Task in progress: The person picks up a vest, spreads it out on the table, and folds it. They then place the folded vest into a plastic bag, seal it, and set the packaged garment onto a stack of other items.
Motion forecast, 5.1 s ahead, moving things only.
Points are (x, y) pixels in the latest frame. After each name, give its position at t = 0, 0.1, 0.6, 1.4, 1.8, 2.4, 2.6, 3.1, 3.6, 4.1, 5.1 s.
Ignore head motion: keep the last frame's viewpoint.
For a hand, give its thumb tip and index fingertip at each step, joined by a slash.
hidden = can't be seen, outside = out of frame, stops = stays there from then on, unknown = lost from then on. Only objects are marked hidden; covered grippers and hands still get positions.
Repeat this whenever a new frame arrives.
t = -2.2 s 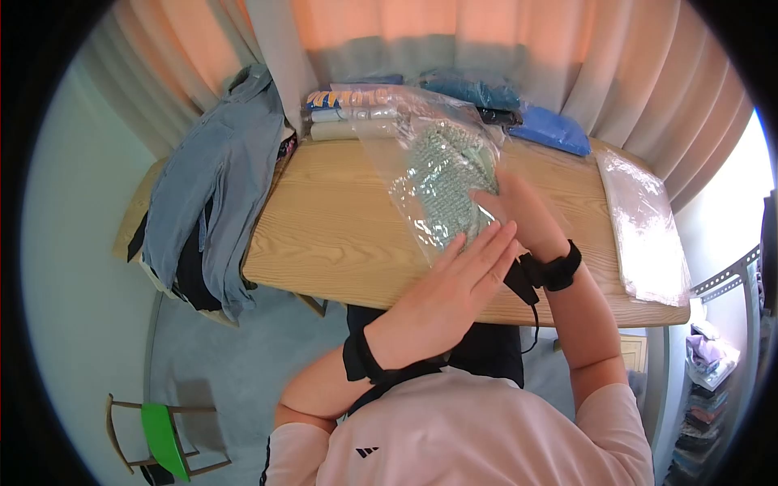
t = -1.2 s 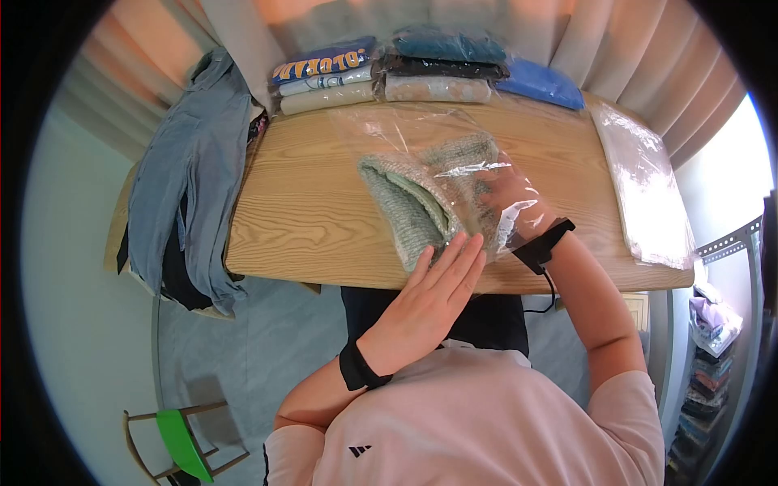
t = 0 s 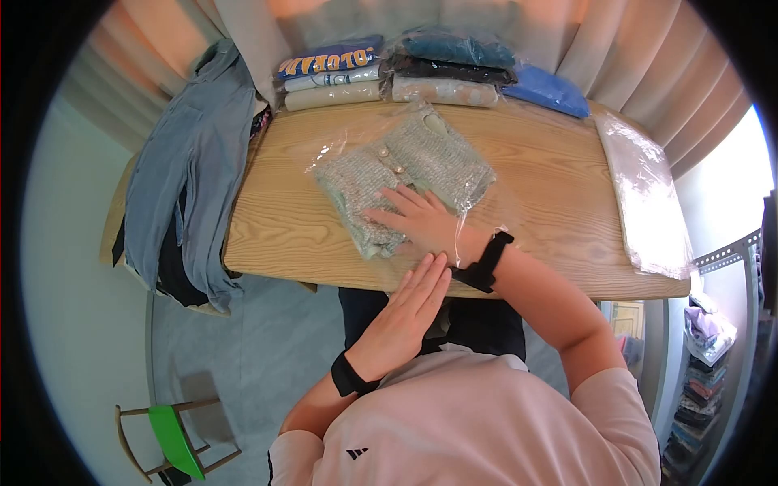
pale green tweed vest: (404, 177) (401, 178) (398, 175) (394, 179) (369, 165) (358, 174) (358, 174) (365, 174) (384, 216) (415, 137) (424, 199)
clear plastic bag: (411, 194) (409, 196) (406, 190) (403, 197) (382, 188) (372, 216) (372, 216) (376, 212) (385, 158) (427, 196) (437, 234)
left hand: (417, 313)/(447, 270) (414, 313)/(445, 270) (414, 305)/(457, 268) (399, 304)/(424, 258) (390, 305)/(410, 260) (343, 335)/(353, 319) (320, 303)/(315, 297) (316, 239)/(318, 255) (197, 152)/(197, 164) (327, 224)/(330, 240) (438, 337)/(462, 275)
right hand: (401, 243)/(370, 210) (407, 229)/(386, 194) (407, 182)/(419, 149) (410, 240)/(389, 199) (376, 221)/(357, 190) (468, 301)/(450, 280) (479, 233)/(481, 215) (462, 203)/(471, 220) (558, 59)/(558, 68) (555, 186)/(547, 202) (511, 175)/(505, 184)

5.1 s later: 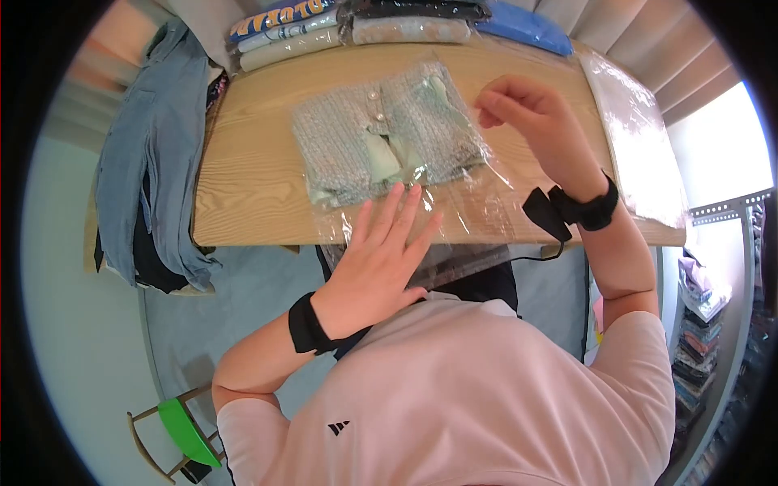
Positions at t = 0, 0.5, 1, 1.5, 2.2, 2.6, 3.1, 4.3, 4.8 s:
pale green tweed vest: (387, 136) (394, 149) (392, 143) (392, 143) (389, 143) (387, 142) (383, 142) (360, 145) (354, 145)
clear plastic bag: (401, 173) (416, 204) (419, 202) (407, 206) (401, 169) (401, 154) (394, 153) (370, 160) (379, 165)
left hand: (419, 291)/(439, 219) (398, 275)/(424, 232) (403, 259)/(395, 251) (392, 266)/(389, 265) (473, 250)/(460, 259) (493, 249)/(476, 254) (496, 260)/(484, 259) (489, 282)/(475, 280) (303, 77)/(307, 83)
right hand: (486, 101)/(480, 112) (522, 231)/(513, 232) (469, 316)/(458, 308) (464, 302)/(455, 292) (425, 109)/(428, 79) (420, 109)/(434, 82) (391, 117)/(423, 81) (426, 116)/(430, 115) (425, 103)/(433, 112)

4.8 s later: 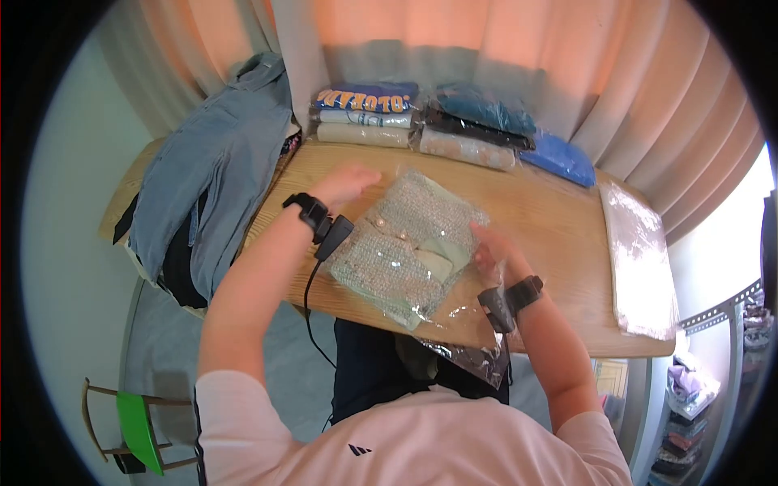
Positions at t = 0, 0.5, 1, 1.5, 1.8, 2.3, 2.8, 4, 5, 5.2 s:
pale green tweed vest: (407, 247) (403, 243) (407, 245) (409, 226) (405, 226) (403, 208) (406, 229) (404, 230) (407, 238) (409, 238)
clear plastic bag: (425, 270) (422, 261) (427, 265) (438, 272) (439, 274) (428, 227) (428, 257) (421, 258) (417, 268) (418, 270)
left hand: (380, 174)/(379, 179) (402, 182)/(398, 185) (416, 165)/(395, 144) (502, 224)/(497, 217) (509, 222)/(510, 221) (508, 223)/(520, 204) (352, 256)/(342, 243) (356, 266)/(351, 240) (343, 243)/(355, 227) (331, 243)/(356, 228)
right hand: (471, 225)/(475, 234) (457, 219)/(463, 212) (458, 217)/(460, 216) (464, 218)/(462, 221) (462, 231)/(458, 225) (486, 234)/(475, 226) (431, 225)/(431, 198) (399, 274)/(385, 248) (386, 309)/(372, 267) (383, 316)/(369, 275)

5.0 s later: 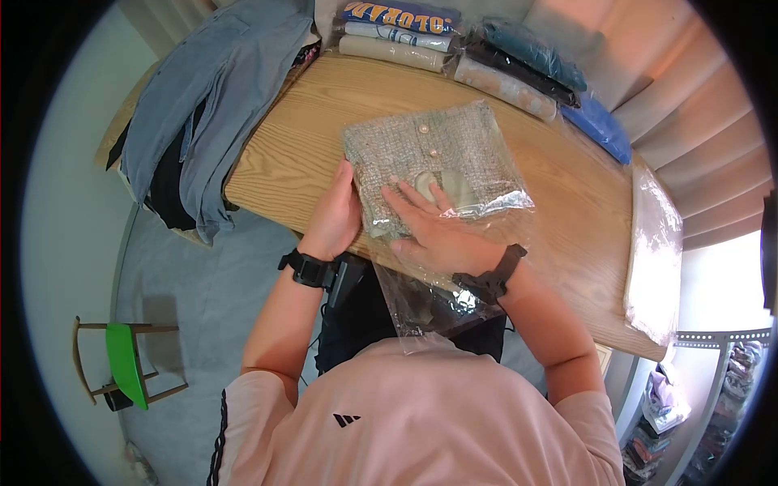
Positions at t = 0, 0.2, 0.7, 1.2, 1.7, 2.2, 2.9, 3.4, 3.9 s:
pale green tweed vest: (432, 168) (433, 168) (435, 169) (438, 170) (438, 176) (446, 174) (463, 175) stops
clear plastic bag: (438, 204) (439, 207) (443, 206) (444, 208) (443, 214) (450, 213) (456, 221) (460, 223) (465, 216)
left hand: (355, 163)/(371, 146) (340, 161)/(372, 147) (386, 200)/(366, 150) (386, 201)/(367, 150) (387, 207)/(370, 156) (389, 202)/(367, 151) (373, 188)/(371, 136) (351, 265)/(384, 243) (376, 257)/(391, 241)
right hand: (394, 246)/(386, 195) (390, 254)/(380, 203) (437, 225)/(450, 179) (450, 217)/(481, 177) (444, 197)/(470, 162) (463, 208)/(497, 175) (565, 236)/(553, 249) (549, 268)/(547, 264) (547, 272)/(533, 247)

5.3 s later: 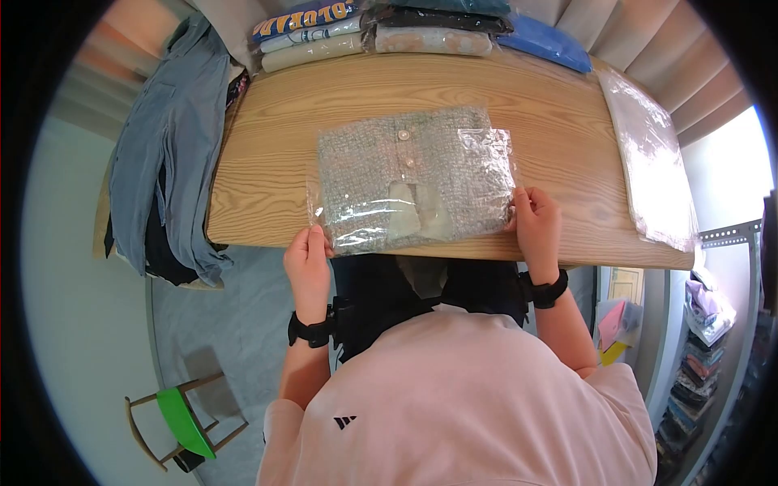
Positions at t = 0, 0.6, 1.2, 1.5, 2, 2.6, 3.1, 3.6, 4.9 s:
pale green tweed vest: (413, 181) (410, 181) (404, 177) (405, 175) (406, 177) (406, 173) (410, 181) (412, 174) (413, 150)
clear plastic bag: (415, 182) (415, 182) (406, 177) (407, 175) (408, 177) (407, 174) (412, 183) (415, 175) (413, 148)
left hand: (316, 226)/(326, 245) (318, 227)/(325, 241) (380, 215)/(395, 175) (382, 217)/(397, 179) (380, 218)/(392, 178) (371, 221)/(377, 182) (329, 230)/(336, 194) (334, 249)/(343, 219) (294, 160)/(307, 142)
right hand: (518, 189)/(512, 205) (442, 217)/(433, 188) (436, 212)/(421, 178) (435, 212)/(421, 180) (442, 206)/(435, 168) (456, 201)/(453, 161) (504, 216)/(498, 190) (502, 246)/(495, 210) (530, 127)/(520, 120)

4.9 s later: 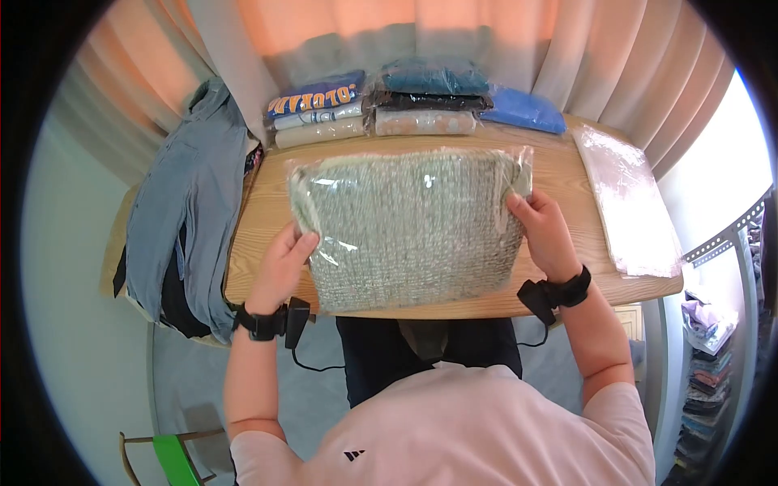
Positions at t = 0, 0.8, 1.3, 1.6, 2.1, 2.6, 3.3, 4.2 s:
pale green tweed vest: (411, 228) (420, 247) (420, 248) (419, 249) (411, 252) (374, 252) (386, 244) (366, 233)
clear plastic bag: (411, 227) (421, 247) (421, 248) (420, 249) (411, 252) (375, 253) (388, 245) (401, 233)
left hand: (315, 236)/(324, 221) (355, 269)/(334, 237) (355, 269)/(334, 239) (354, 269)/(334, 240) (329, 246)/(318, 208) (313, 273)/(301, 263) (351, 242)/(337, 221) (318, 226)/(316, 212)
right hand: (504, 201)/(496, 196) (489, 246)/(482, 233) (486, 250)/(481, 248) (487, 250)/(483, 250) (467, 291)/(458, 265) (475, 286)/(465, 289) (461, 258)/(442, 253) (516, 253)/(506, 250)

